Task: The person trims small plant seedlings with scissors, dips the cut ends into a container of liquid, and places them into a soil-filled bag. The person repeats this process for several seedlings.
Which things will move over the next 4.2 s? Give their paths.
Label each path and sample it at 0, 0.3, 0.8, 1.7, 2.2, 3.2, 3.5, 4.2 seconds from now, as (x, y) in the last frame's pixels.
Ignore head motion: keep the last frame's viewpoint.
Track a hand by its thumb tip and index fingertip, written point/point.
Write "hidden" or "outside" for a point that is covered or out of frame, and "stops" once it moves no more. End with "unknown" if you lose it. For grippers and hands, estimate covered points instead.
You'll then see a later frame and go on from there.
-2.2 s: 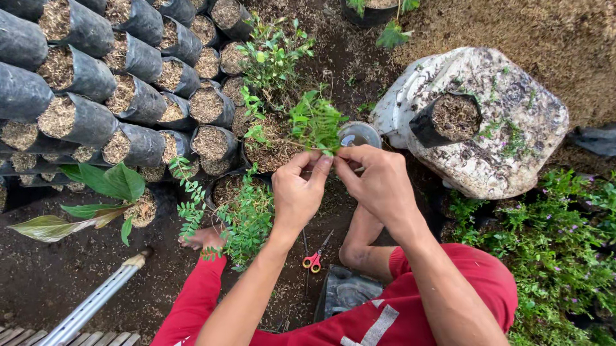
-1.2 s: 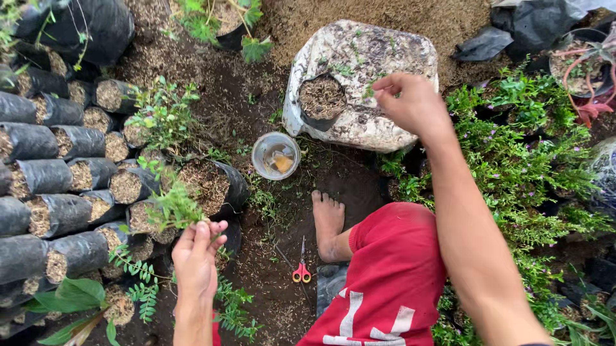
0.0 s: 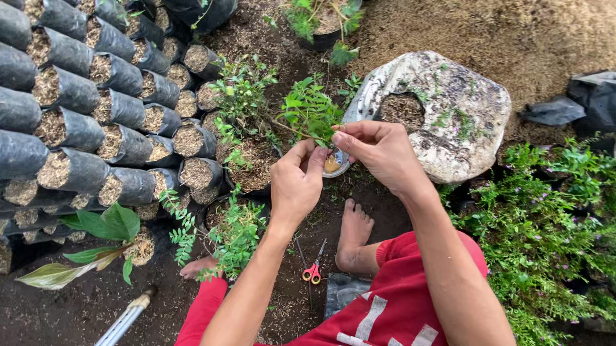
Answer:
bunch of green seedlings: (310, 111) (306, 121) (304, 120) (332, 129) (341, 135) (346, 135) (344, 131) (341, 141)
left hand: (323, 149)/(323, 149) (322, 153)/(326, 153) (314, 151)/(316, 150) (321, 163)/(322, 158) (324, 165)/(323, 156) (319, 164)/(325, 162) (321, 160)/(329, 154) (319, 171)/(322, 157)
right hand: (337, 137)/(334, 132) (331, 144)/(328, 136) (324, 158)/(326, 139) (323, 157)/(327, 157) (324, 163)/(321, 156) (335, 159)/(337, 156) (332, 151)/(336, 149) (333, 153)/(340, 141)

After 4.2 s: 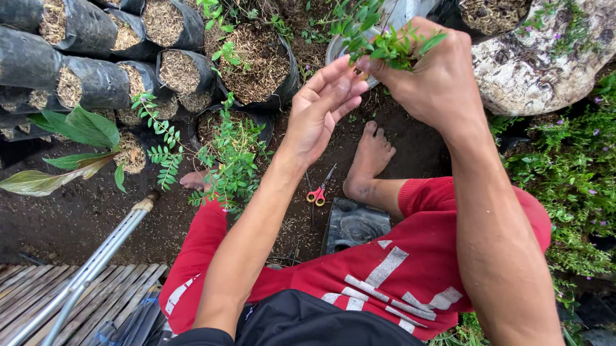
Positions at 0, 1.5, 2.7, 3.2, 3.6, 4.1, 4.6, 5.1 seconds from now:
bunch of green seedlings: (382, 40) outside outside outside (555, 0) (550, 2) stops
red-handled scissors: (320, 190) outside outside outside outside outside outside outside
left hand: (341, 84)/(347, 63) outside outside outside (476, 15)/(489, 6) outside outside outside
right hand: (367, 60)/(380, 42) outside outside/(503, 2) outside/(505, 2) outside/(511, 3) outside/(508, 9) outside/(505, 9) outside/(508, 4)

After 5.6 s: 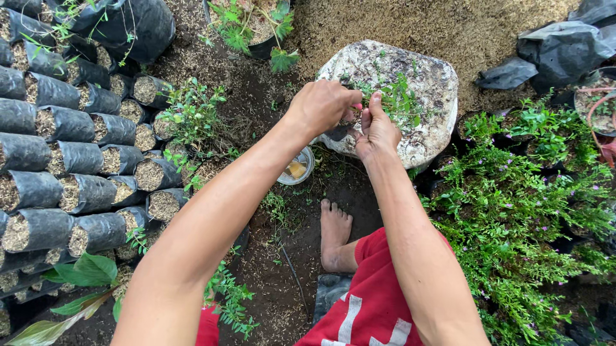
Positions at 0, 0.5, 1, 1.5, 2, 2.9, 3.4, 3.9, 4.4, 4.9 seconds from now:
bunch of green seedlings: (396, 98) (394, 97) (393, 96) (394, 74) (378, 80) (363, 87) (351, 91) (349, 94) (352, 95) (355, 95)
red-handled scissors: (357, 106) (351, 110) (348, 83) (287, 178) (298, 260) stops
left hand: (354, 110)/(351, 106) (350, 116)/(341, 111) (350, 87)/(341, 79) (289, 200)/(280, 192) (314, 160)/(308, 147) (348, 108)/(344, 99) (333, 108)/(325, 107) (345, 109)/(326, 98) (354, 104)/(334, 100) (350, 106)/(332, 97)
right hand: (377, 92)/(374, 101) (376, 92)/(374, 102) (372, 92)/(371, 102) (367, 84)/(370, 87) (351, 93)/(356, 95) (349, 102)/(351, 95) (349, 107)/(349, 95) (353, 111)/(354, 99) (353, 110)/(354, 112) (349, 105)/(357, 101)

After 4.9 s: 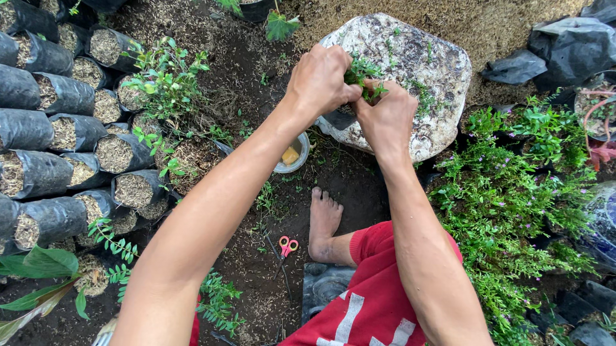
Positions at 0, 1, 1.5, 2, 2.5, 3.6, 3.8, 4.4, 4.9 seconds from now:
bunch of green seedlings: (363, 78) (360, 80) (358, 79) (352, 81) (349, 88) (347, 86) (345, 86) (355, 89) (341, 88)
small yellow sponge: (290, 156) (290, 156) (290, 156) (290, 156) (290, 156) (293, 135) (294, 131) (369, 83) (352, 91)
left hand: (356, 91)/(337, 78) (352, 90)/(334, 75) (355, 92)/(336, 83) (331, 96)/(335, 73) (332, 95)/(338, 86) (286, 142)/(289, 136) (293, 132)/(294, 111) (349, 60)/(357, 65) (293, 104)/(299, 102)
right hand: (357, 89)/(364, 85) (346, 114)/(363, 77) (352, 102)/(374, 101) (351, 101)/(361, 85) (353, 105)/(362, 88) (350, 102)/(358, 94) (348, 103)/(355, 93) (348, 100)/(351, 91) (353, 101)/(353, 88)

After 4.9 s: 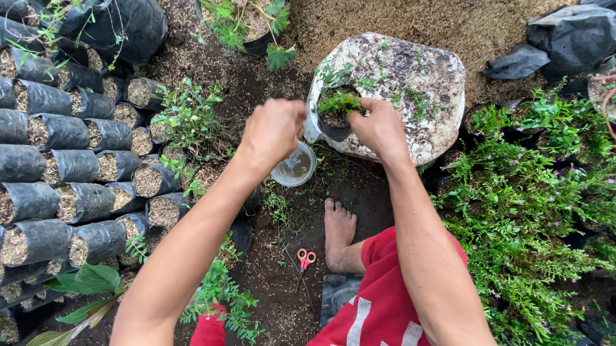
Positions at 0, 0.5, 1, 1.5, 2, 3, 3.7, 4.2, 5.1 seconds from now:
bunch of green seedlings: (338, 103) (341, 102) (340, 101) (352, 97) (339, 100) (350, 98) (355, 98) (341, 97) (344, 97)
small yellow sponge: (336, 103) (322, 112) (309, 121) (349, 80) (344, 87) (332, 101) (368, 68) (299, 151) (295, 164)
left hand: (293, 122)/(299, 120) (299, 160)/(302, 159) (300, 117)/(302, 114) (342, 71)/(346, 72) (297, 133)/(305, 130) (323, 98)/(324, 91) (353, 71)/(357, 66) (296, 151)/(292, 142) (309, 196)/(307, 165)
right hand: (350, 113)/(350, 102) (353, 114)/(354, 105) (334, 119)/(353, 98) (331, 114)/(361, 95) (348, 120)/(361, 94) (336, 118)/(354, 91) (336, 111)/(358, 89) (375, 106)/(385, 90) (361, 109)/(356, 116)

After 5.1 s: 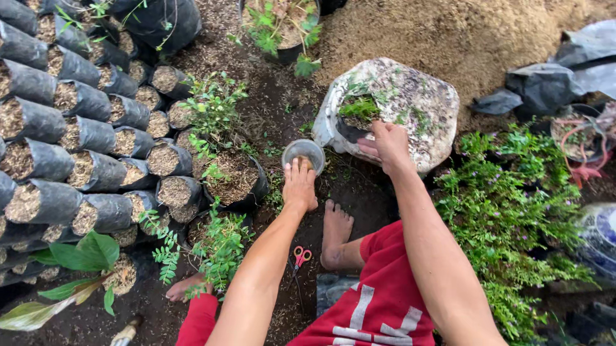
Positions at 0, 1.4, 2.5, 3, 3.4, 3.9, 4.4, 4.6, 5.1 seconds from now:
bunch of green seedlings: (359, 108) (584, 325) (530, 315) (541, 287) hidden hidden hidden hidden hidden
black soil-filled planting bag: (357, 124) (571, 329) (526, 323) (537, 301) hidden hidden hidden hidden hidden
left hand: (310, 197)/(311, 168) (296, 200)/(285, 170) (294, 205)/(285, 176) (298, 204)/(294, 174) (310, 207)/(307, 176) (314, 212)/(320, 174) (320, 217)/(325, 175) (320, 215)/(326, 174) (320, 211)/(319, 175)
right hand: (372, 120)/(366, 126) (584, 333)/(570, 331) (524, 309)/(527, 306) (564, 310)/(588, 315) (334, 149)/(332, 139) (308, 174)/(309, 170) (307, 167)/(311, 168) (304, 165)/(310, 165) (315, 125)/(318, 138)

